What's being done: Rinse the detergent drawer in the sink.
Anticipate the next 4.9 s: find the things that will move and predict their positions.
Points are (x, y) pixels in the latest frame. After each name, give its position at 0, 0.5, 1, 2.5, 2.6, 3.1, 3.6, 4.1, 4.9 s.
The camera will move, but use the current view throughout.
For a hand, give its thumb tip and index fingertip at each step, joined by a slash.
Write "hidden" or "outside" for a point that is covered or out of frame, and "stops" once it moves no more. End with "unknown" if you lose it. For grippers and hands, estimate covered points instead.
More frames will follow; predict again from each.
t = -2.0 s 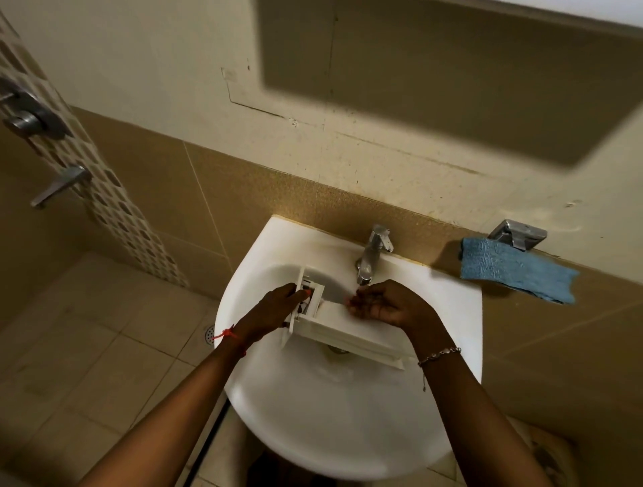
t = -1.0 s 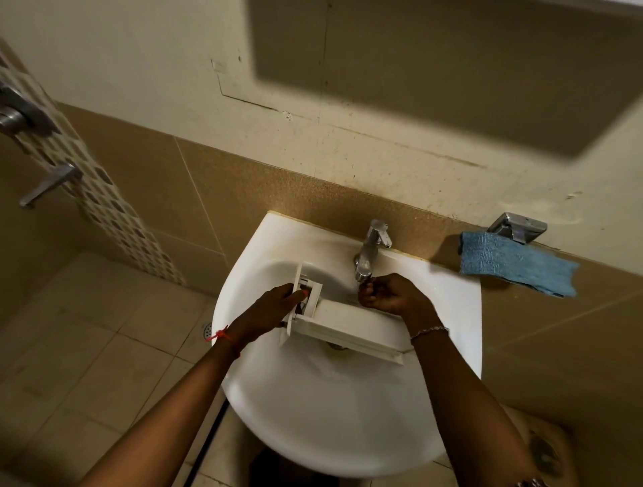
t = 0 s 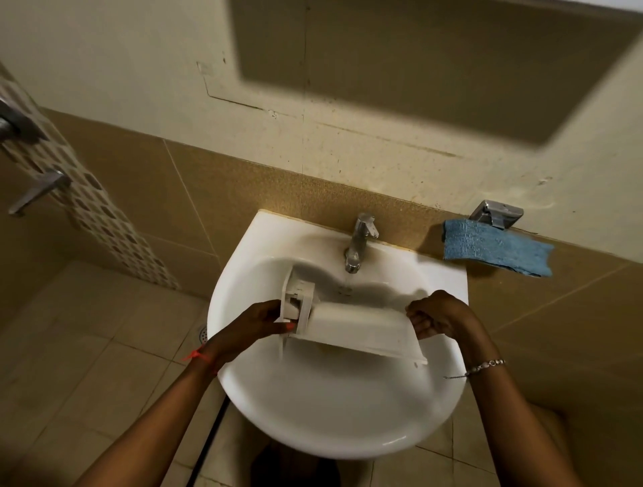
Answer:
white detergent drawer: (347, 326) (332, 338) stops
left hand: (295, 325)/(304, 308) (267, 365)/(283, 339) (256, 343)/(282, 331) (293, 302)/(284, 274) (295, 299)/(284, 274) (290, 300)/(284, 273) (289, 298)/(283, 272) (288, 296)/(284, 272) (279, 288)/(292, 280)
right hand: (409, 312)/(411, 319) (380, 293)/(385, 306) (339, 278)/(342, 273) (367, 311)/(370, 331) (369, 299)/(371, 317) (338, 276)/(325, 276) (356, 271)/(345, 276) (366, 296)/(360, 307) (313, 284)/(301, 293)

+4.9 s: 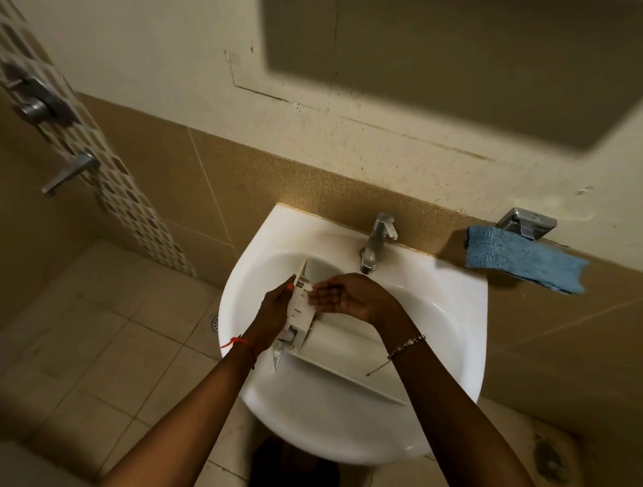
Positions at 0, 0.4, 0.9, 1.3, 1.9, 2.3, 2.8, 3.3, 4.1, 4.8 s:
white detergent drawer: (339, 338) (341, 340) (341, 340) (339, 338) (340, 340) (339, 341) (343, 339) (325, 327) (328, 299) (316, 286)
left hand: (292, 284)/(305, 277) (290, 285)/(305, 285) (291, 284)/(307, 281) (292, 285)/(306, 283) (292, 285)/(307, 283) (292, 284)/(302, 280) (302, 293)/(306, 296) (303, 277)/(292, 280) (300, 238)/(286, 260) (273, 241)/(292, 249)
right hand: (327, 283)/(313, 291) (365, 277)/(358, 271) (348, 281)/(338, 278) (341, 271)/(325, 272) (355, 277)/(351, 272) (309, 304)/(297, 316) (399, 304)/(387, 307) (353, 295)/(345, 297) (370, 279)/(370, 276) (382, 282)/(374, 280)

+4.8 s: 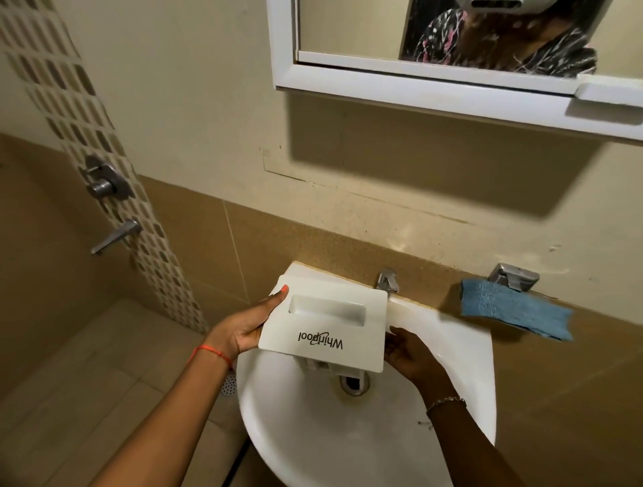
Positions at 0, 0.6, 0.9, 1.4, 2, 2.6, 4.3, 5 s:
white detergent drawer: (328, 331) (325, 342) (330, 342) (343, 348) (330, 343) (334, 343) (333, 334) (352, 354)
left hand: (291, 290)/(307, 298) (281, 288)/(305, 308) (290, 286)/(307, 306) (306, 283)/(323, 312) (294, 285)/(310, 308) (293, 282)/(311, 306) (287, 281)/(307, 302) (324, 279)/(337, 306)
right hand: (387, 330)/(380, 328) (363, 336)/(360, 331) (404, 329)/(417, 319) (385, 282)/(369, 297) (411, 339)/(404, 335) (390, 334)/(388, 326) (375, 345)/(370, 336) (336, 278)/(322, 291)

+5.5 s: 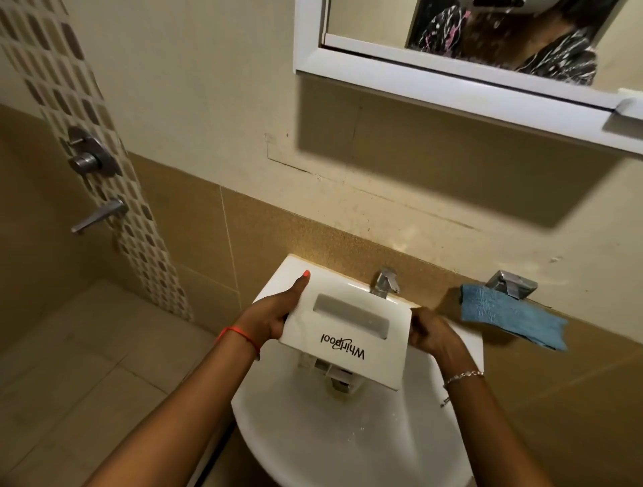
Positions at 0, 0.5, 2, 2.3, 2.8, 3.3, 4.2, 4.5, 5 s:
white detergent drawer: (345, 338) (342, 332) (341, 332) (342, 335) (351, 342) (363, 350) (396, 299) (406, 310) (404, 325)
left hand: (311, 274)/(320, 297) (304, 272)/(315, 298) (301, 274)/(316, 298) (302, 275)/(316, 301) (320, 278)/(327, 303) (350, 272)/(356, 301) (372, 231)/(382, 229) (380, 244)/(385, 240) (367, 271)/(379, 271)
right hand: (409, 322)/(405, 319) (373, 345)/(370, 334) (402, 291)/(400, 300) (392, 289)/(395, 295) (367, 289)/(371, 299) (367, 336)/(374, 291) (471, 273)/(481, 250) (477, 290)/(483, 266) (472, 312)/(485, 280)

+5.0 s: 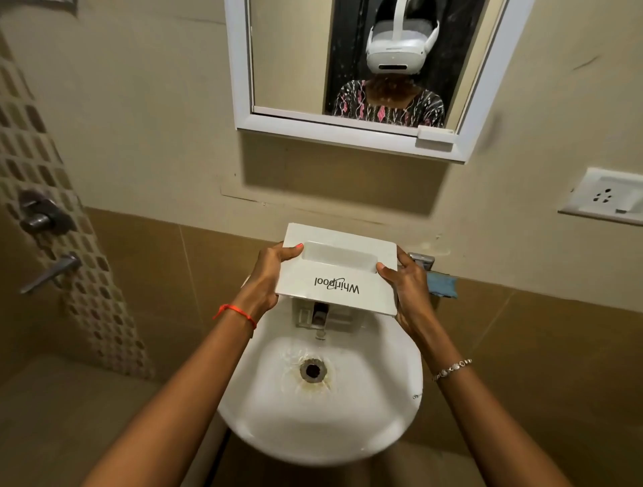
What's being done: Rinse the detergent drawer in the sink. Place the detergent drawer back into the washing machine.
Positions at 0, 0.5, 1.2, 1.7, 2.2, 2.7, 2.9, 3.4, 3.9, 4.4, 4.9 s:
white detergent drawer: (335, 282) (330, 289) (329, 297) (323, 295) (317, 299) (271, 321) (220, 330) outside hidden hidden hidden
left hand: (303, 249)/(312, 249) (297, 260)/(302, 258) (293, 274)/(298, 271) (289, 272)/(296, 272) (275, 250)/(290, 264) (190, 330)/(177, 328) (126, 353)/(153, 359) outside unknown
right hand: (375, 265)/(379, 244) (369, 275)/(378, 250) (368, 284)/(373, 260) (333, 329)/(327, 272) (339, 306)/(350, 276) (324, 303)/(329, 301) (281, 321)/(286, 326) outside unknown

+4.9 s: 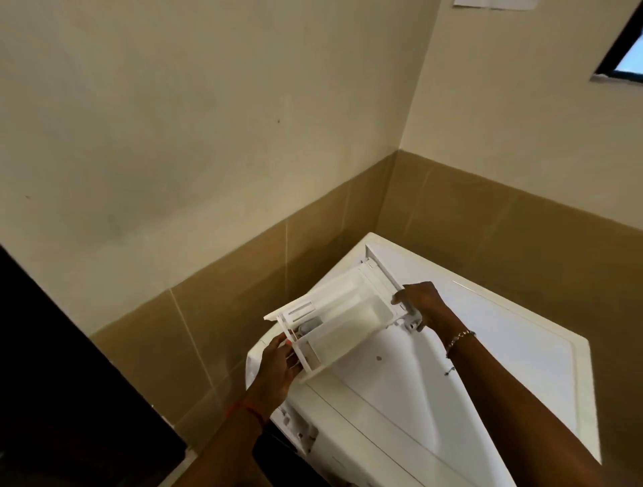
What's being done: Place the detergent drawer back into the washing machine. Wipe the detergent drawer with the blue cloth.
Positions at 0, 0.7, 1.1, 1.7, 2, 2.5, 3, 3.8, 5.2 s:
left hand: (292, 339)/(302, 331) (306, 357)/(306, 348) (306, 357)/(306, 350) (289, 350)/(293, 353) (297, 369)/(303, 372) outside unknown
right hand: (394, 305)/(402, 304) (385, 293)/(394, 289) (383, 295)/(391, 290) (380, 326)/(396, 303) (369, 378)/(394, 356) outside unknown

